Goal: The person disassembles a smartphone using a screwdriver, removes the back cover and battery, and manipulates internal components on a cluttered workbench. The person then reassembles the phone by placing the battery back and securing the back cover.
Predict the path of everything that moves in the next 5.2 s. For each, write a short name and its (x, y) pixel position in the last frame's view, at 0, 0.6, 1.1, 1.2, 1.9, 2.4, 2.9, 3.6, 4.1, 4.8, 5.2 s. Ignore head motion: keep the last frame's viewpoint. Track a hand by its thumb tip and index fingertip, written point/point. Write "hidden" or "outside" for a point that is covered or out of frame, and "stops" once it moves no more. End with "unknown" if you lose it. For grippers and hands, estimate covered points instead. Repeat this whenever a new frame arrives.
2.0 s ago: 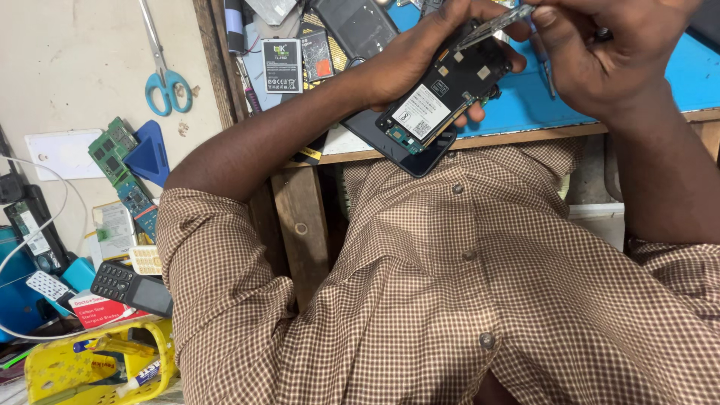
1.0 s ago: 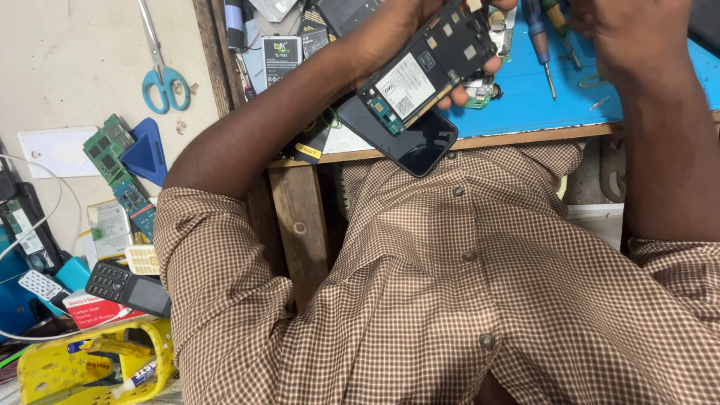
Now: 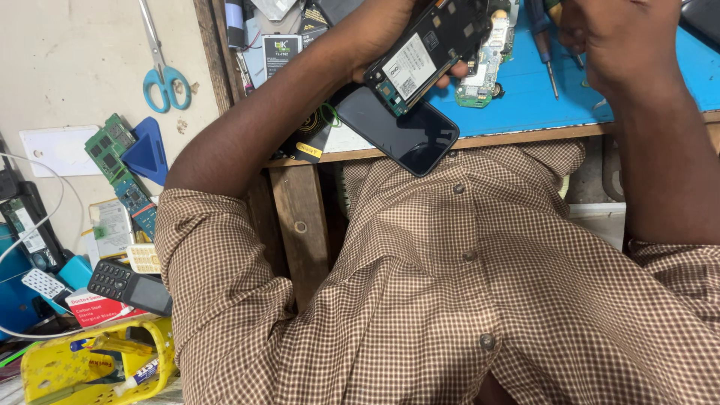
opened black smartphone chassis: (430, 51) (439, 59) (438, 53) (436, 51) (446, 64) (451, 98) (451, 106) (467, 106) (476, 98) (458, 101) (453, 98)
teal phone motherboard: hidden (497, 9) (477, 19) (480, 17) (483, 21) (485, 58) (476, 62) (506, 73) (514, 77) (481, 64) (475, 61)
black and white screwdriver: hidden hidden (539, 43) (551, 31) (598, 4) (564, 63) (555, 77) (601, 47) (609, 66) (568, 53) (505, 63)
left hand: outside/(462, 30) outside/(479, 19) outside/(483, 16) outside/(487, 18) outside/(498, 35) (481, 19)/(519, 35) (446, 35)/(496, 31) (465, 52)/(498, 11) (462, 59)/(526, 21) (444, 20)/(515, 32) (445, 0)/(521, 25)
right hand: outside/(577, 24) (557, 9)/(548, 20) (505, 37)/(512, 52) (516, 27)/(515, 41) (538, 31)/(527, 39) (528, 75)/(523, 79) (478, 133)/(512, 89) (496, 105)/(548, 58) (512, 109)/(561, 75) (496, 113)/(524, 66) (505, 101)/(507, 72)

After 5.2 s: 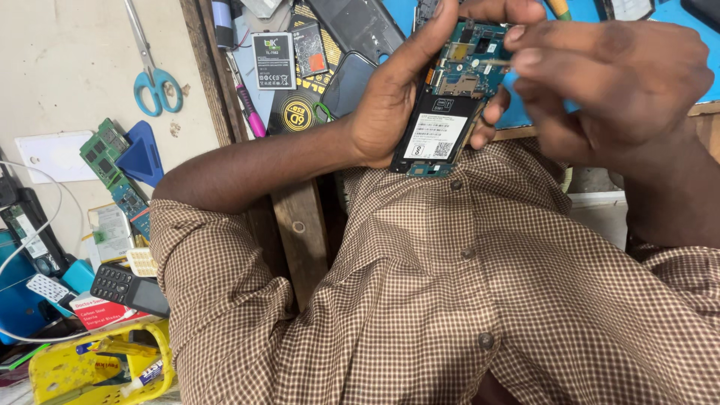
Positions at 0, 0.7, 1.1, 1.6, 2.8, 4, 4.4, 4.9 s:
opened black smartphone chassis: (448, 99) (446, 92) (443, 91) (442, 91) (454, 84) stops
teal phone motherboard: (469, 61) (470, 50) (468, 49) (467, 49) (472, 45) (482, 52) (495, 51) (509, 43)
black and white screwdriver: (501, 63) (536, 66) (525, 67) (523, 66) (533, 57) (531, 58) (547, 56) (565, 43)
left hand: outside/(516, 23) (434, 12)/(500, 31) (426, 7)/(481, 46) (423, 5)/(477, 46) (430, 13)/(507, 47) (437, 20)/(507, 45) (436, 13)/(511, 42) (453, 22)/outside
right hand: (501, 102)/(502, 73) (518, 90)/(493, 68) (504, 81)/(480, 66) (481, 100)/(476, 63) (493, 111)/(525, 32) (505, 91)/(537, 40) (503, 97)/(545, 41) (528, 79)/(570, 25)

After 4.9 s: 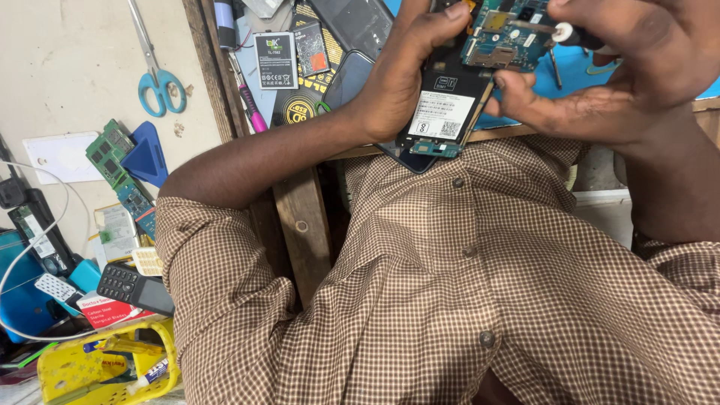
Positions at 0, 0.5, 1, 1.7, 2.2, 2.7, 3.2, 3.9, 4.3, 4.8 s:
opened black smartphone chassis: (452, 81) (458, 88) (461, 103) (430, 41) (398, 17) (378, 2) outside outside outside outside
teal phone motherboard: (509, 34) (518, 35) (542, 35) (487, 17) (459, 9) (453, 4) outside outside hidden hidden
black and white screwdriver: (566, 33) (584, 22) (632, 17) (546, 9) (506, 5) (494, 9) outside outside (452, 19) (437, 24)
left hand: (451, 13)/outside (463, 51)/outside (472, 53)/(491, 43) outside unknown
right hand: (528, 71)/(571, 14) (528, 80)/outside (544, 91)/outside (583, 11)/outside (483, 49)/(501, 4) (469, 40)/(494, 12) outside (434, 41)/outside (418, 80)/(438, 5) (404, 66)/(426, 0)

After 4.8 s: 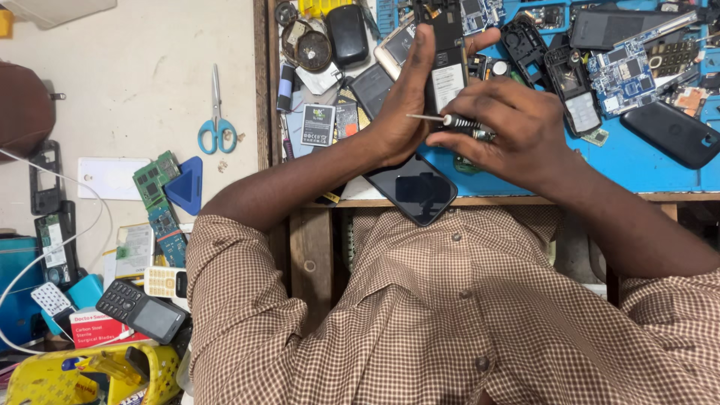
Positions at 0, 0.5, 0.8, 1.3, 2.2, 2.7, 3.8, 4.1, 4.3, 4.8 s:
opened black smartphone chassis: (444, 58) (446, 62) (446, 68) (437, 66) (460, 96) (458, 93) (455, 95) (452, 84) (443, 77) (444, 83)
black and white screwdriver: (459, 121) (448, 126) (451, 127) (479, 109) (535, 86) (519, 98) (527, 75) (532, 80) (528, 117) (505, 131)
left hand: (415, 37)/(481, 35) (416, 35)/(493, 47) (415, 40)/(487, 51) (399, 34)/(474, 42) (413, 103)/(464, 71) (447, 175)/(445, 41) (474, 176)/(455, 49) (453, 140)/(475, 83) (395, 93)/(482, 74) (404, 90)/(481, 79)
right hand: (433, 145)/(452, 106) (443, 145)/(447, 114) (444, 147)/(446, 115) (454, 149)/(463, 98) (504, 105)/(521, 79) (492, 98)/(507, 82) (499, 90)/(511, 88) (500, 95)/(508, 70) (488, 155)/(492, 108) (489, 147)/(482, 122)

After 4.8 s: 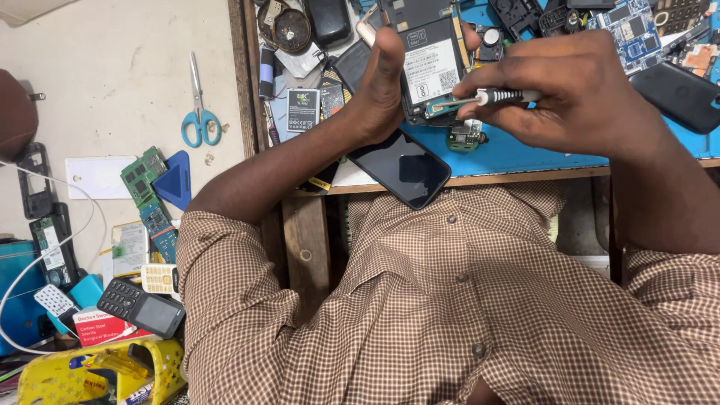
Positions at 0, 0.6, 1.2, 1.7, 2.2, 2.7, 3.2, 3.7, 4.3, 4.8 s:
opened black smartphone chassis: (425, 47) (432, 53) (444, 86) (442, 99) (447, 117) (447, 110) (435, 73) (440, 74) (442, 63) (435, 77)
black and white screwdriver: (493, 97) (477, 139) (482, 173) (506, 148) (522, 102) (528, 88) (526, 61) (546, 59) (525, 35) (508, 53)
left hand: (380, 57)/(466, 40) (388, 8)/(470, 40) (429, 79)/(481, 30) (416, 134)/(479, 98) (425, 170)/(490, 71) (401, 146)/(486, 97) (369, 22)/(491, 52) (420, 37)/(462, 34) (455, 83)/(470, 49) (438, 84)/(464, 60)
right hand: (477, 115)/(468, 88) (467, 115)/(483, 93) (464, 145)/(483, 128) (467, 153)/(491, 116) (483, 149)/(498, 110) (488, 127)/(487, 96) (531, 78)/(504, 62) (533, 70)/(533, 38) (567, 77)/(555, 40) (550, 108)/(529, 62)

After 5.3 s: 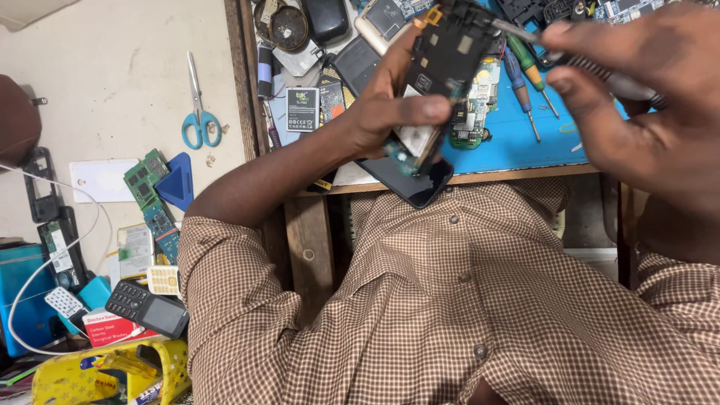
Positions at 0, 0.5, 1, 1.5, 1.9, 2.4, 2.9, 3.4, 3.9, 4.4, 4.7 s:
opened black smartphone chassis: (441, 77) (458, 91) (480, 36) (486, 32) (497, 25) outside (507, 27) (521, 30) (519, 19) (519, 35) (513, 51)
black and white screwdriver: (568, 58) (522, 55) (585, 7) hidden hidden hidden (641, 31) (656, 31) (635, 40) (615, 106) (598, 124)
left hand: (439, 107)/(457, 24) (444, 110)/(484, 57) (450, 86)/outside (456, 91)/outside (438, 80)/outside (408, 28)/(399, 7) (405, 28)/(410, 38) (423, 50)/(416, 50) (430, 95)/(404, 25) (443, 97)/(402, 9) (448, 113)/(425, 9)
right hand: (547, 95)/(545, 45) (474, 118)/(501, 31) (545, 30)/(585, 47) outside/(609, 39) outside/(611, 23) (606, 13)/(610, 19) (602, 14)/(627, 10) (621, 14)/(635, 11) (616, 21)/(625, 14) (574, 69)/(615, 68) (567, 69)/(601, 79)

